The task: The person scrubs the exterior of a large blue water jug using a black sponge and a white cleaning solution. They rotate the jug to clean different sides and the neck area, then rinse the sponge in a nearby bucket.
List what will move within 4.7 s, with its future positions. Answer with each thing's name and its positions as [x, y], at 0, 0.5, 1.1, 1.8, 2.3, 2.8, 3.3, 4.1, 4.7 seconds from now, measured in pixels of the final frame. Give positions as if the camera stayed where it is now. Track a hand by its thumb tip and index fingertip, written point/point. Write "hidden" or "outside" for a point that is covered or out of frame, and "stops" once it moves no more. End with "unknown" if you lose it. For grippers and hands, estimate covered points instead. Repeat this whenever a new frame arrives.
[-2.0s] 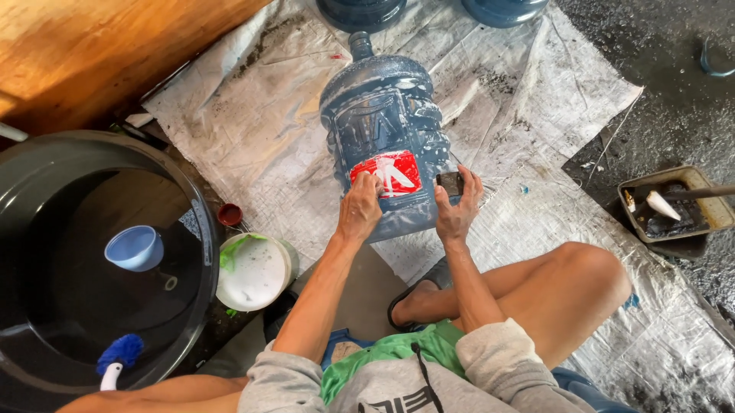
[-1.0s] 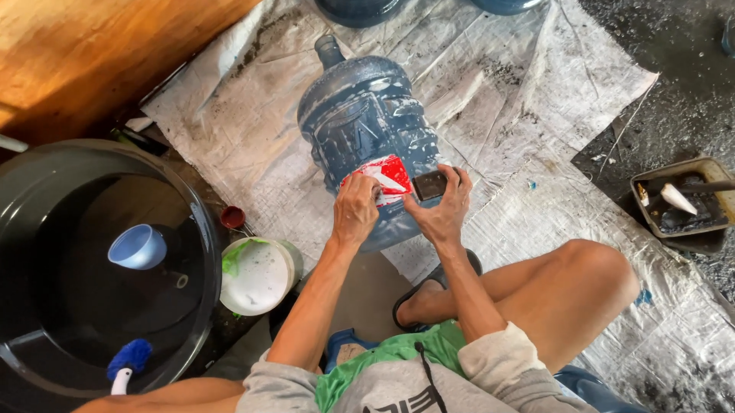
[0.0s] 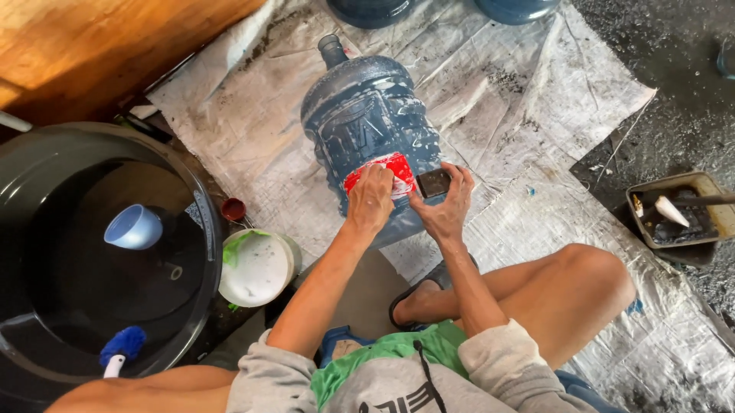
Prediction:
large blue water jug with red label: [372, 147] [372, 150] [370, 149] [374, 150] [369, 149] [367, 149] [349, 154] [316, 178] [310, 179]
black sponge: [433, 182] [433, 184] [438, 184] [437, 183] [438, 182] [436, 183] [421, 182] [375, 185] [327, 160]
red label scrap: hidden [326, 139] [415, 184] [328, 123] [217, 186] stops
left hand: [386, 188]/[389, 186] [325, 141]/[324, 142] [407, 192]/[407, 191] [330, 129]/[330, 130] [301, 178]/[300, 175] [394, 179]/[384, 151] [405, 229]/[393, 193] [376, 223]/[356, 221] [363, 231]/[342, 234]
right hand: [407, 195]/[443, 165] [408, 197]/[443, 166] [419, 195]/[448, 166] [422, 196]/[447, 164] [421, 196]/[443, 165] [421, 196]/[442, 166] [403, 191]/[431, 167] [358, 206]/[376, 169] [308, 179]/[324, 145]

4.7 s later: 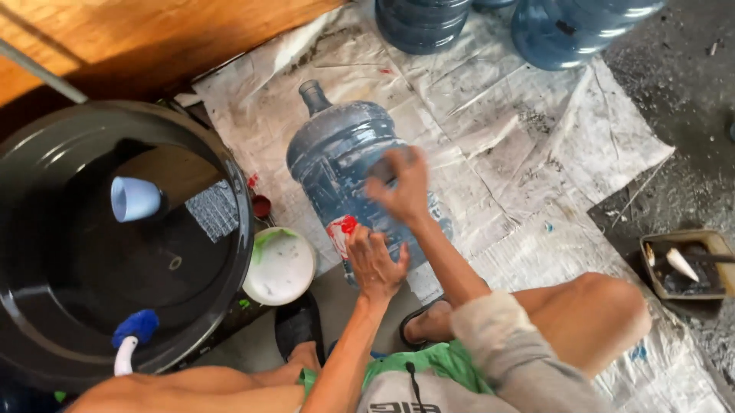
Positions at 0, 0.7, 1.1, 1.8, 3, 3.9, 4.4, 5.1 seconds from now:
large blue water jug with red label: [362, 186] [357, 187] [354, 191] [353, 200] [395, 249] [368, 203] [362, 205] [371, 202]
black sponge: [382, 171] [401, 194] [416, 184] [414, 203] [481, 251] [460, 187] [450, 166] [448, 154]
left hand: [405, 243]/[383, 243] [393, 251]/[374, 255] [391, 252]/[372, 254] [379, 255]/[353, 242] [361, 142]/[348, 133] [398, 173]/[370, 159] [403, 178]/[368, 157] [404, 182]/[372, 157]
right hand: [363, 186]/[381, 156] [375, 207]/[393, 187] [400, 184]/[423, 173] [399, 213]/[420, 185] [472, 258]/[483, 229] [456, 201]/[463, 173] [436, 172]/[446, 150] [434, 152]/[441, 133]

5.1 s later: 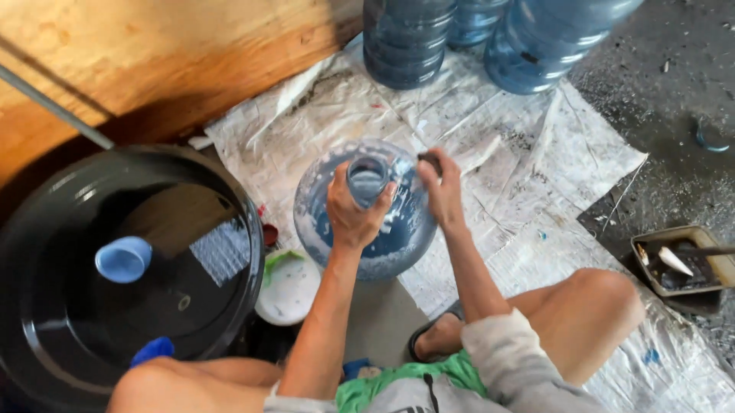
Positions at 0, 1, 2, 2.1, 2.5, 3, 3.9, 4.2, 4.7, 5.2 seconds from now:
large blue water jug with red label: [365, 209] [363, 221] [380, 251] [382, 249] [391, 225] [387, 226] [388, 234] [397, 236] [391, 246] [397, 245]
black sponge: [430, 164] [434, 212] [452, 202] [457, 203] [468, 206] [455, 184] [440, 193] [449, 163] [424, 182] [418, 192]
left hand: [392, 184]/[363, 166] [378, 200]/[357, 177] [399, 251]/[374, 229] [392, 241]/[371, 229] [416, 243]/[399, 232] [407, 256]/[392, 241] [407, 250]/[385, 246] [412, 254]/[391, 244] [398, 270]/[376, 260] [410, 275]/[393, 252]
right hand: [416, 163]/[422, 148] [417, 225]/[440, 189] [442, 207]/[443, 187] [455, 208]/[449, 190] [455, 213]/[468, 184] [456, 193]/[459, 169] [418, 214]/[437, 167] [439, 168]/[438, 151] [414, 198]/[416, 163] [399, 230]/[402, 179]

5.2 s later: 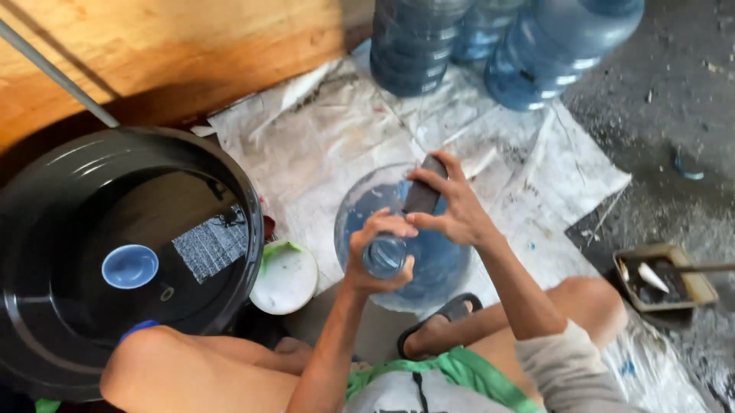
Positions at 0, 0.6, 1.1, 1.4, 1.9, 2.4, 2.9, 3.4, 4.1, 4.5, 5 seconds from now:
large blue water jug with red label: [402, 236] [416, 240] [419, 245] [414, 239] [400, 225] [415, 222] [419, 224] [418, 211] [396, 178] [393, 182] [414, 195]
black sponge: [424, 188] [453, 164] [436, 167] [455, 194] [466, 216] [489, 201] [482, 202] [470, 215] [441, 214] [450, 206] [484, 190]
left hand: [415, 263]/[401, 240] [419, 241]/[396, 233] [416, 244]/[392, 236] [405, 235]/[381, 229] [392, 214]/[367, 210] [425, 229]/[400, 216] [460, 266]/[454, 222] [446, 216]/[444, 196] [414, 145]/[389, 128] [417, 156]/[392, 127] [431, 152]/[422, 139]
right hand: [403, 223]/[409, 175] [435, 163]/[439, 157] [425, 174]/[428, 170] [430, 226]/[441, 179] [448, 228]/[470, 195] [478, 208]/[488, 185] [466, 208]/[485, 180] [438, 232]/[466, 193] [414, 218]/[447, 197] [439, 203]/[464, 193] [478, 193]/[490, 173]

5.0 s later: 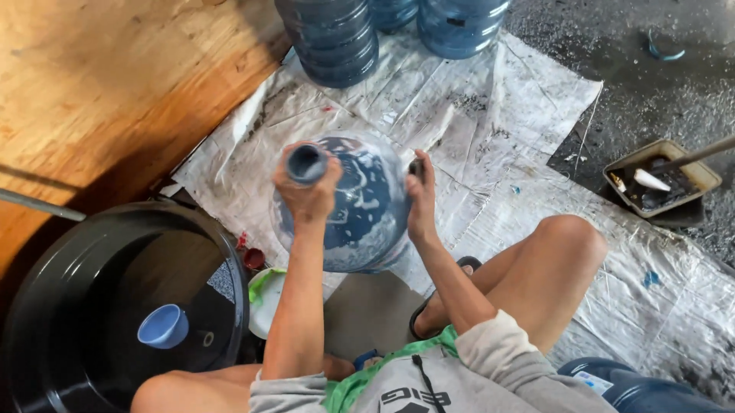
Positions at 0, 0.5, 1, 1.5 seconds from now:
large blue water jug with red label: [342, 202] [340, 195] [352, 184] [345, 189]
black sponge: [416, 170] [416, 166] [409, 178] [401, 153]
left hand: [336, 159]/[321, 151] [331, 159]/[300, 162] [368, 144]/[328, 133] [361, 155]/[338, 146]
right hand: [407, 176]/[419, 150] [408, 172]/[416, 152] [381, 194]/[405, 159] [381, 171]/[398, 132]

